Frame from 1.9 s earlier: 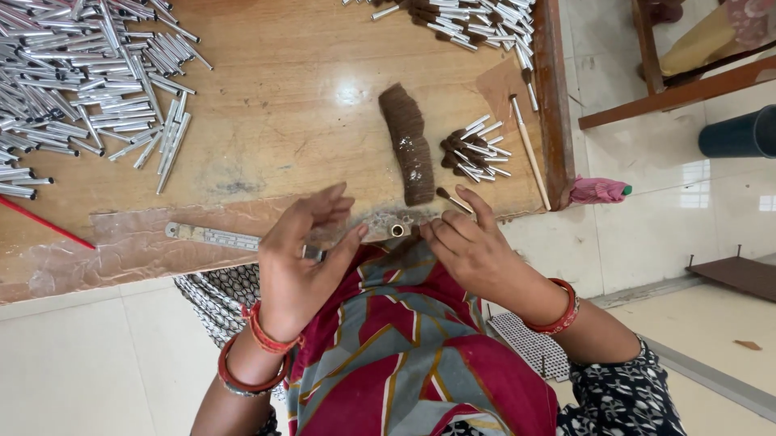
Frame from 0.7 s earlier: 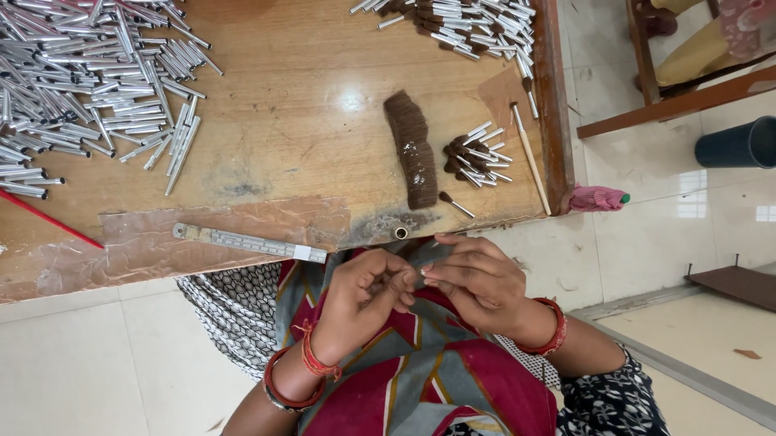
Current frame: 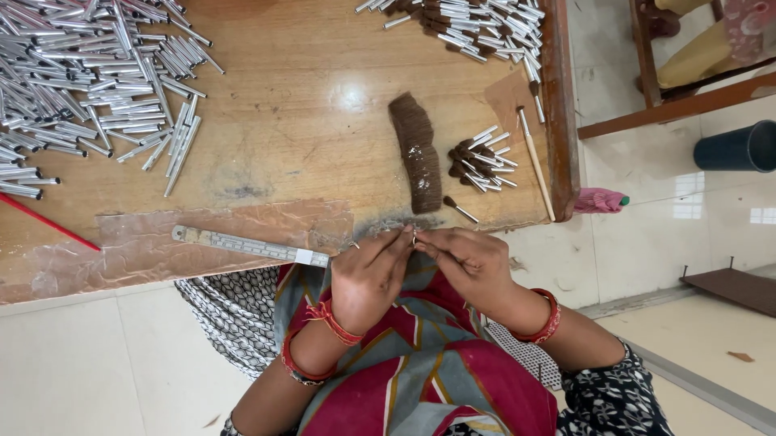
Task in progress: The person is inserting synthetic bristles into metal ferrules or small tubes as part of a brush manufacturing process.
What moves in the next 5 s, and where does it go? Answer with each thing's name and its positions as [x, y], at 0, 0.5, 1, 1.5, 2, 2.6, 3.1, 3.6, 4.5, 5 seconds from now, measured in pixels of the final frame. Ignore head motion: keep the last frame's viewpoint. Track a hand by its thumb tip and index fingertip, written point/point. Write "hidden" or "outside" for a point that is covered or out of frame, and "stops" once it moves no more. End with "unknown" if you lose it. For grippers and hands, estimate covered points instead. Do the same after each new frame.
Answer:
small brass cylindrical mould: [411, 240] [415, 239] [411, 233] [418, 224] [414, 215] [417, 217] [414, 215] [408, 230] [412, 240] [412, 240]
tuft of brown bristles: [413, 239] hidden hidden hidden hidden hidden hidden hidden [421, 265] [407, 272]
left hand: [404, 248]/[411, 229] [403, 253]/[396, 214] [401, 262]/[386, 216] [407, 259]/[389, 235] [414, 254]/[399, 221] [413, 242]/[392, 221] [402, 239]/[394, 221] [409, 248]/[402, 231] [414, 269]/[422, 267] [404, 268]/[406, 265]
right hand: [428, 248]/[424, 234] [425, 262]/[417, 234] [423, 238]/[415, 219] [427, 228]/[420, 207] [430, 220]/[421, 200] [429, 222]/[421, 202] [422, 225]/[418, 196] [426, 218]/[422, 206] [435, 268]/[427, 259] [435, 276]/[425, 254]

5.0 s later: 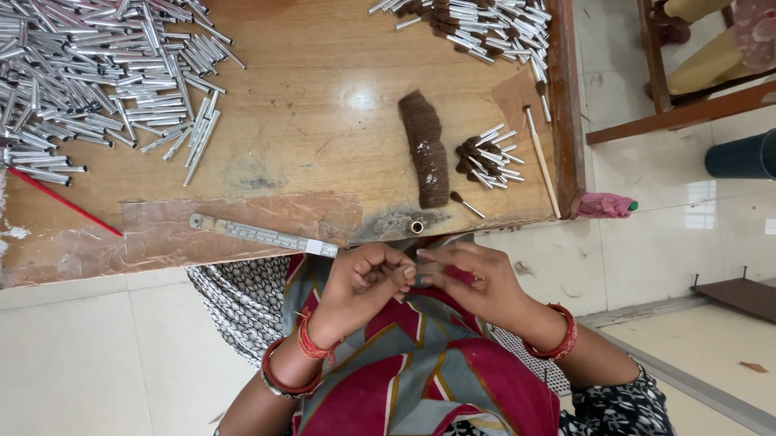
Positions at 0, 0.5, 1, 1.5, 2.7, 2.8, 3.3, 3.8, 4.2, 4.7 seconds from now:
tuft of brown bristles: [410, 274] [414, 284] [422, 272] [419, 271] [425, 298] [423, 298] hidden hidden hidden hidden
silver metal ferrule: hidden hidden hidden hidden [417, 299] [417, 300] [408, 284] [404, 288] [406, 287] [410, 292]
left hand: [406, 269]/[409, 267] [412, 283]/[417, 283] [195, 176]/[193, 170] [144, 142]/[142, 122] [403, 286]/[403, 280] [401, 286]/[402, 282] [394, 278]/[389, 276] [391, 282]/[386, 277] [390, 285]/[385, 274] [395, 288]/[392, 281]
right hand: [437, 278]/[427, 256] [426, 292]/[418, 278] [437, 276]/[432, 265] [436, 272]/[427, 261] [430, 303]/[432, 294] [429, 303]/[429, 294] [425, 292]/[418, 277] [417, 310]/[408, 280] [431, 307]/[426, 279] [427, 305]/[421, 285]

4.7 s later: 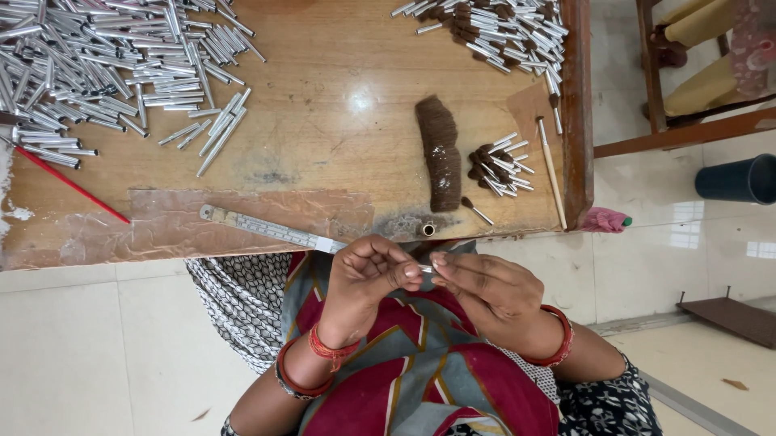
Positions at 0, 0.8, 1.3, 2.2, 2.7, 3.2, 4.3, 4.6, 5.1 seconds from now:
silver metal ferrule: [423, 269] [428, 257] [414, 255] [392, 235] [411, 243] [410, 240] [440, 252] [432, 257] [393, 264]
left hand: [407, 266]/[404, 258] [409, 258]/[401, 252] [413, 260]/[419, 251] [392, 238]/[392, 228] [408, 247]/[407, 237] [412, 250]/[410, 233] [437, 268]/[436, 257] [431, 270]/[419, 252] [358, 275]/[356, 265]
right hand: [440, 282]/[437, 261] [438, 277]/[438, 251] [434, 269]/[433, 256] [482, 262]/[464, 242] [463, 272]/[439, 254] [543, 220]/[531, 178] [449, 255]/[453, 250] [441, 268]/[446, 254] [406, 275]/[397, 261]

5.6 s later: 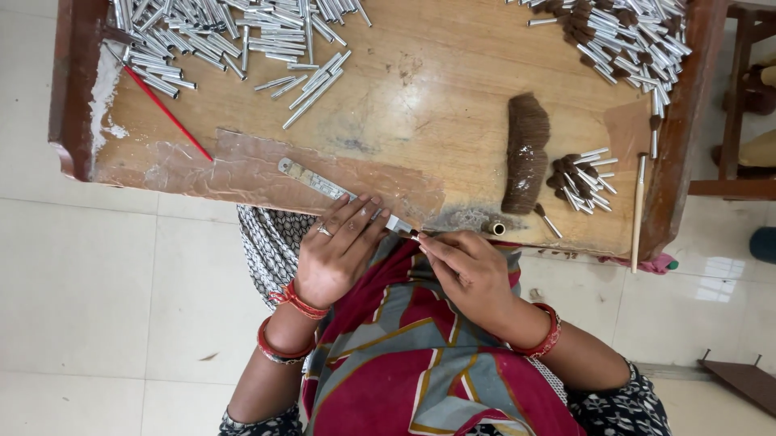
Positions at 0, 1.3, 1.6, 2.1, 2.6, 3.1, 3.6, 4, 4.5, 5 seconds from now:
tuft of brown bristles: hidden hidden hidden [515, 228] [509, 236] [501, 235] [499, 271] [485, 277] [503, 244] [496, 236]
left hand: [381, 232]/[384, 209] [515, 197]/[548, 122] [513, 210]/[550, 131] [503, 220]/[549, 125] [509, 209]/[555, 119] [454, 209]/[452, 166] [488, 278]/[493, 264] [481, 280]/[483, 279] [480, 247]/[482, 225] [484, 243]/[501, 228]
right hand: [428, 254]/[422, 237] [539, 250]/[521, 228] [538, 249]/[520, 226] [517, 242]/[518, 232] [518, 254]/[512, 243] [517, 257]/[512, 234] [518, 291]/[514, 268] [499, 297]/[505, 272] [517, 256]/[515, 245] [508, 249]/[510, 234]

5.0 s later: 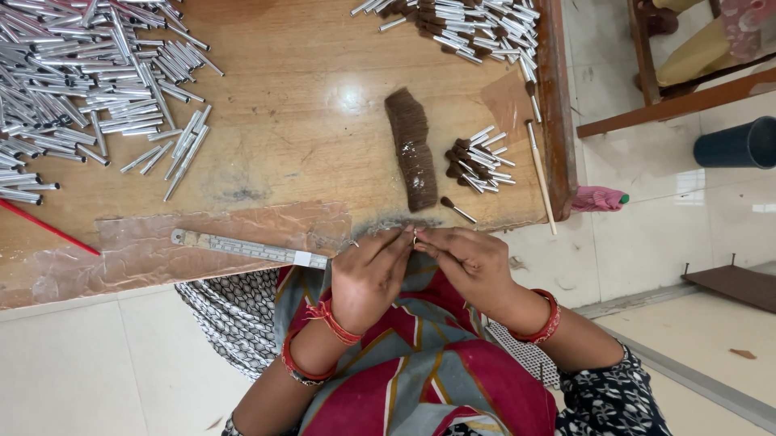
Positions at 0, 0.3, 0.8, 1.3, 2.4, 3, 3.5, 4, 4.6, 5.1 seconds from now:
tuft of brown bristles: [413, 237] hidden hidden hidden hidden hidden [413, 238] [414, 278] [409, 281] [402, 286]
left hand: [403, 248]/[409, 232] [403, 253]/[406, 230] [400, 263]/[392, 219] [392, 261]/[382, 237] [408, 251]/[399, 233] [397, 249]/[395, 233] [403, 262]/[393, 243] [407, 281]/[415, 281] [403, 280]/[405, 278] [406, 288]/[408, 290]
right hand: [429, 247]/[425, 233] [424, 261]/[422, 228] [417, 263]/[411, 236] [415, 251]/[408, 230] [421, 249]/[407, 225] [411, 249]/[402, 224] [426, 241]/[421, 233] [429, 281]/[422, 272] [429, 287]/[417, 267] [422, 292]/[408, 281]

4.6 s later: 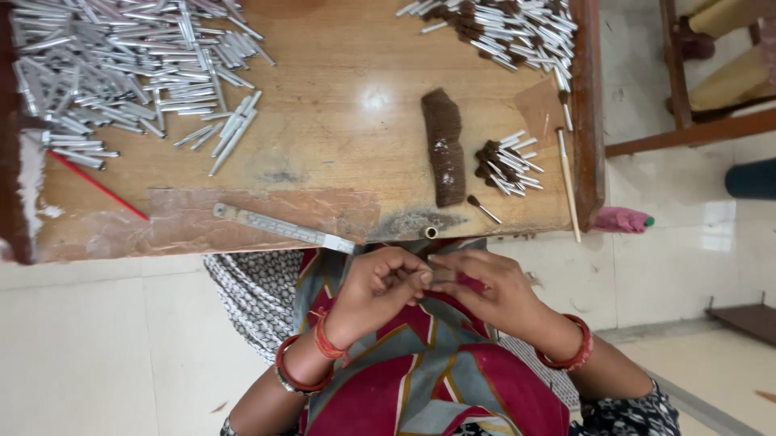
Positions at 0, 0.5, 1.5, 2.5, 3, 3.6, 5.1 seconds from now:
left hand: [424, 276]/[426, 274] [427, 283]/[428, 286] [214, 128]/[205, 121] [412, 259]/[410, 252] [414, 264]/[412, 258] [406, 258]/[401, 251] [404, 266]/[400, 257]
right hand: [448, 285]/[437, 265] [442, 288]/[430, 275] [449, 275]/[442, 265] [445, 279]/[448, 269] [440, 279]/[440, 269] [435, 269]/[429, 250] [429, 286]/[438, 254]

